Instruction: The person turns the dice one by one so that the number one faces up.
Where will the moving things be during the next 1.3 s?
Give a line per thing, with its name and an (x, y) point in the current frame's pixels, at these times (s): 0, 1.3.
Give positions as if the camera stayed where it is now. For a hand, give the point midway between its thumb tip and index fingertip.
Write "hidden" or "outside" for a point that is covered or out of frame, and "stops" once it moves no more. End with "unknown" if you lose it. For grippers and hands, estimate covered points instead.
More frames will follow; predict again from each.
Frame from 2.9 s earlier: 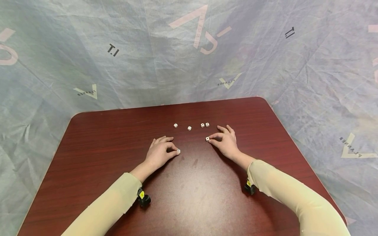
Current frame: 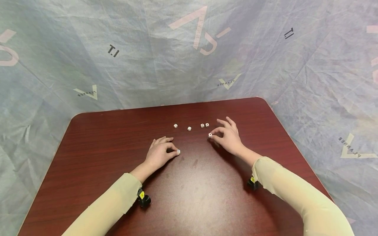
small white die: (210, 135) (216, 115)
right hand: (212, 137) (218, 117)

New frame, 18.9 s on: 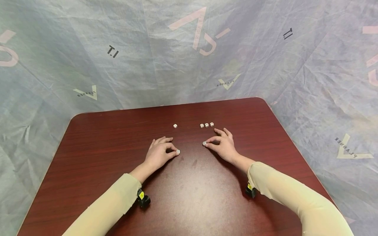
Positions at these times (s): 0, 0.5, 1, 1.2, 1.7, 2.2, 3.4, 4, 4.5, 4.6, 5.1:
small white die: (204, 144) (205, 143) (205, 143) (206, 143) (206, 143) (206, 143) (206, 143) (206, 137) (207, 133) (206, 135) (204, 142)
right hand: (207, 145) (208, 145) (208, 145) (209, 143) (209, 142) (207, 144) (206, 145) (207, 138) (208, 134) (208, 136) (206, 143)

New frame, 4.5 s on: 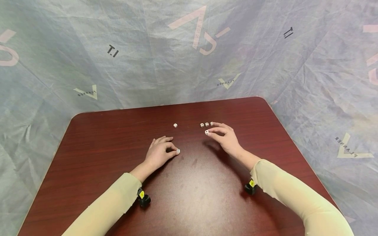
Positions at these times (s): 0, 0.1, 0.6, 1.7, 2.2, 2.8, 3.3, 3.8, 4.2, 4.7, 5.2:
small white die: (207, 132) (206, 134) (204, 141) (205, 143) (205, 143) (205, 143) (205, 143) (205, 143) (206, 141) (215, 133) (221, 118)
right hand: (208, 133) (208, 136) (206, 143) (207, 145) (208, 143) (206, 145) (206, 145) (206, 145) (207, 143) (217, 134) (223, 120)

